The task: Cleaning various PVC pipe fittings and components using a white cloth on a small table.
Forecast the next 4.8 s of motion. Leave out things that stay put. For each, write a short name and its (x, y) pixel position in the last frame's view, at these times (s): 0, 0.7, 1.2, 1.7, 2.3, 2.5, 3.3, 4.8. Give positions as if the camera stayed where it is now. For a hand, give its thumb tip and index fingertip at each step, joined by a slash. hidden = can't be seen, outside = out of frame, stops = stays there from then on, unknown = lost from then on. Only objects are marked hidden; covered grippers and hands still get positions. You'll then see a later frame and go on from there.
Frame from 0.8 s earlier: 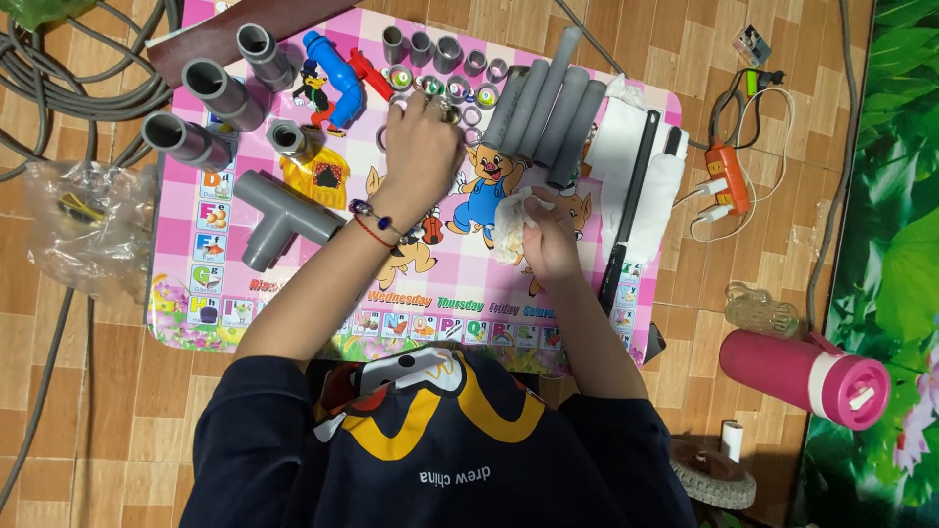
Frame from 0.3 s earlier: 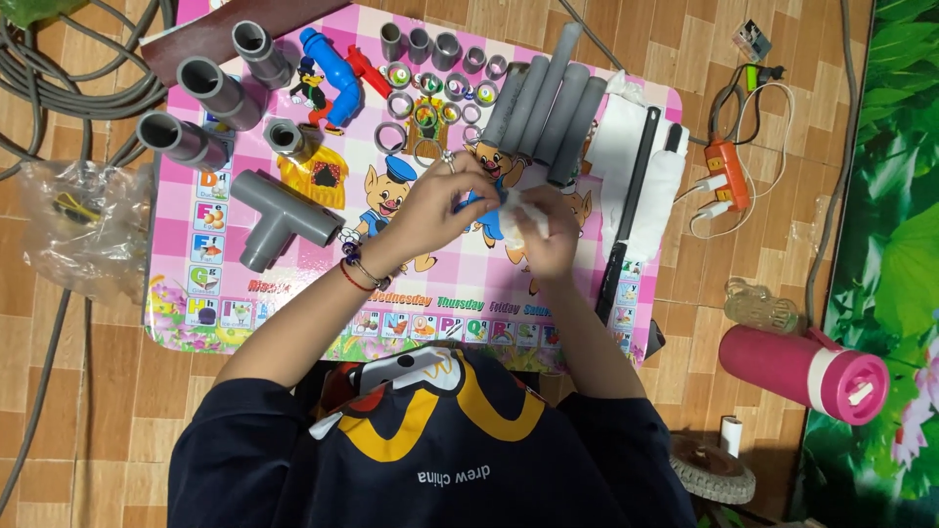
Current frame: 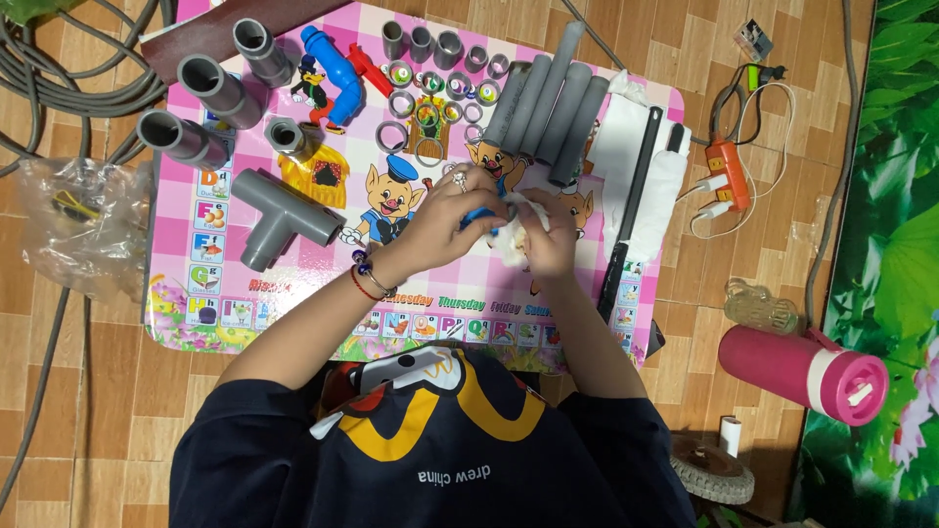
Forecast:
crumpled white cloth: (516, 233) (537, 217) (546, 214) (544, 203) (520, 249) (529, 254) (622, 238) (519, 159)
thin gray PVC ring: (428, 151) hidden hidden hidden (521, 230) hidden hidden hidden
left hand: (507, 218)/(503, 213) (460, 145)/(453, 151) (433, 157)/(428, 154) (483, 197)/(484, 195) (510, 234)/(512, 231) (497, 212)/(499, 210) (458, 155)/(453, 153) (476, 173)/(477, 170)
right hand: (518, 208)/(515, 199) (566, 194)/(551, 185) (570, 185)/(566, 175) (557, 213)/(555, 207) (538, 213)/(527, 218) (511, 219)/(504, 228) (649, 205)/(657, 209) (522, 181)/(515, 179)

